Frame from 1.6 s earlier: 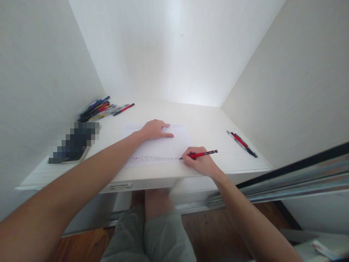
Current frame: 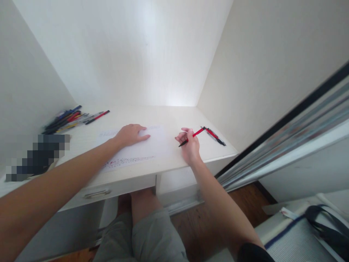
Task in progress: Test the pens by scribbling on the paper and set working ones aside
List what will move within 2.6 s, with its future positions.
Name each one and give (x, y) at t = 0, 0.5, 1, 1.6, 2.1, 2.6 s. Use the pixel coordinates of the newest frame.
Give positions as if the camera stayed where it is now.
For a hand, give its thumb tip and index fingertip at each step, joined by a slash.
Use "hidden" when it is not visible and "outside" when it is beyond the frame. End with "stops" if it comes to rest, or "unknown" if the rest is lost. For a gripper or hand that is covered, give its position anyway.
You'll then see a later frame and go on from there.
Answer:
red and black click pen: (192, 137) (244, 135) (209, 134) (207, 131) (207, 131) hidden
left hand: (149, 135)/(145, 130) (149, 134)/(145, 129) (148, 133)/(145, 129) (67, 172)/(71, 170) (60, 164)/(15, 167) (58, 162)/(16, 161)
right hand: (192, 126)/(183, 132) (249, 119)/(242, 135) (214, 139)/(210, 137) (210, 132)/(209, 132) (210, 132)/(210, 132) (194, 129)/(195, 128)

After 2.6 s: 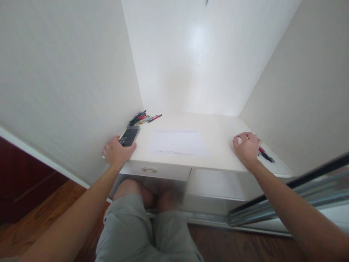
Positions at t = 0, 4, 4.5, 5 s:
red pen with black end: (155, 118) (162, 207) (142, 215) (194, 155)
small black pen cap: (160, 116) hidden hidden (182, 173)
right hand: (233, 138)/(235, 138) (162, 210)/(157, 206) (137, 219)/(139, 219) (190, 137)/(184, 157)

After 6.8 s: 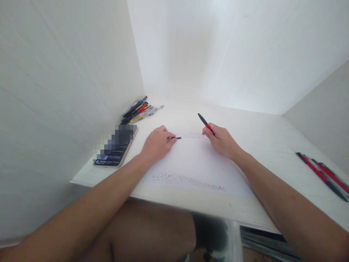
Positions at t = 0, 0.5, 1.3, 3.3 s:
left hand: (174, 138)/(175, 138) (120, 142)/(113, 154) (109, 164)/(106, 146) (113, 162)/(105, 140)

